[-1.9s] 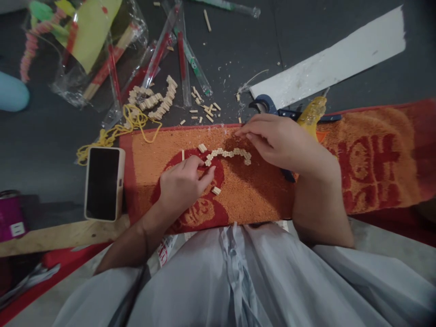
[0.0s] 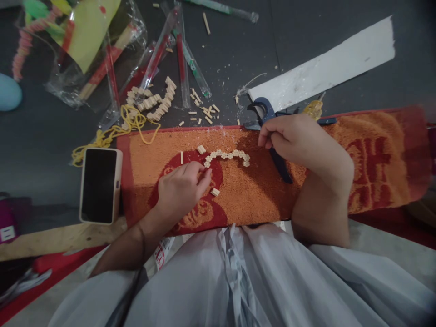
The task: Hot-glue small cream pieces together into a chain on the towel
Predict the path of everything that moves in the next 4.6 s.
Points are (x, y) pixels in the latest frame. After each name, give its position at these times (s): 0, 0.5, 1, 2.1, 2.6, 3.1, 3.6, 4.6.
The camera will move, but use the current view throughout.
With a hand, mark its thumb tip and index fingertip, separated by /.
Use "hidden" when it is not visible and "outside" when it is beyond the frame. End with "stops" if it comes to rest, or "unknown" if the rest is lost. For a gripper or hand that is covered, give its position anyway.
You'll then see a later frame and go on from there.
left hand: (206, 171)/(200, 173) (207, 172)/(199, 171) (206, 171)/(202, 155) (208, 169)/(207, 159) stops
right hand: (274, 139)/(262, 149) (254, 158)/(248, 148) (251, 158)/(246, 155) (253, 153)/(248, 157) (252, 153)/(243, 154) (252, 153)/(241, 153) (262, 152)/(243, 151) (266, 141)/(250, 146)

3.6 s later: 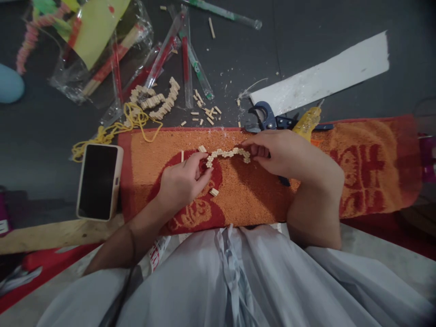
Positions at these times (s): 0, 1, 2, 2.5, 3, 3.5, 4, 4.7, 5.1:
curved chain of cream pieces: (228, 153) (228, 153) (228, 153) (228, 153) (228, 153) (228, 153) (225, 154) (218, 154) (218, 154)
right hand: (261, 154)/(243, 153) (265, 144)/(250, 147) (266, 145)/(252, 147) (257, 157)/(246, 154) (254, 156)/(244, 154) (255, 157)/(244, 155) (227, 157)/(219, 152) (222, 154)/(215, 156) (222, 154)/(215, 156)

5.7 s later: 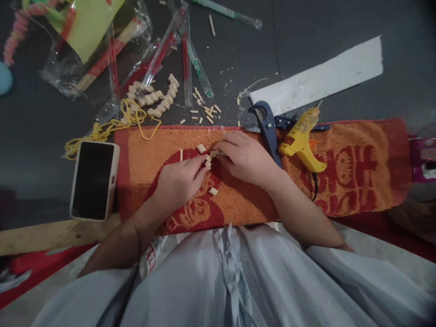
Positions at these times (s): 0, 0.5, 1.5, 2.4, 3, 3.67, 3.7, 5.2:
curved chain of cream pieces: (217, 153) (217, 152) (228, 153) stops
small cluster of cream sticks: (213, 192) (213, 192) (213, 192) (213, 192) (212, 191) (227, 186) stops
small cluster of cream sticks: (201, 148) (201, 148) (201, 148) (201, 148) (201, 148) (201, 148) (201, 148) (219, 176)
left hand: (205, 167)/(207, 157) (205, 167)/(207, 158) (206, 170)/(206, 154) (195, 159)/(199, 154) (196, 155)/(192, 159) (194, 154)/(192, 155) (193, 153)/(192, 154) (216, 179)/(221, 170)
right hand: (220, 153)/(215, 154) (220, 154)/(215, 154) (240, 157)/(224, 144) (270, 153)/(257, 149) (209, 196)/(212, 189) (226, 189)/(225, 185) stops

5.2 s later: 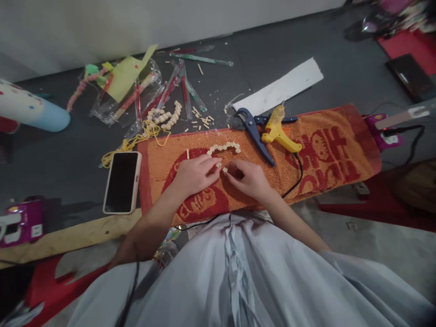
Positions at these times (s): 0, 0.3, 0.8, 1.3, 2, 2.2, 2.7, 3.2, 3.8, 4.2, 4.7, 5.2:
small cluster of cream sticks: (225, 170) (226, 168) (231, 169) (241, 159) (238, 159) (239, 158) stops
small cluster of cream sticks: (219, 165) (224, 166) (228, 169) (226, 171) (218, 170) (210, 164) stops
left hand: (216, 167)/(220, 161) (223, 171)/(226, 162) (227, 172)/(233, 163) (221, 171)/(224, 163) (216, 173)/(214, 172) (209, 168)/(206, 167) (207, 166)/(204, 165) stops
right hand: (226, 174)/(225, 171) (229, 176)/(227, 168) (226, 174)/(230, 170) (241, 164)/(241, 163) (240, 162)/(239, 162) (239, 162)/(239, 162) (240, 161)/(239, 161) stops

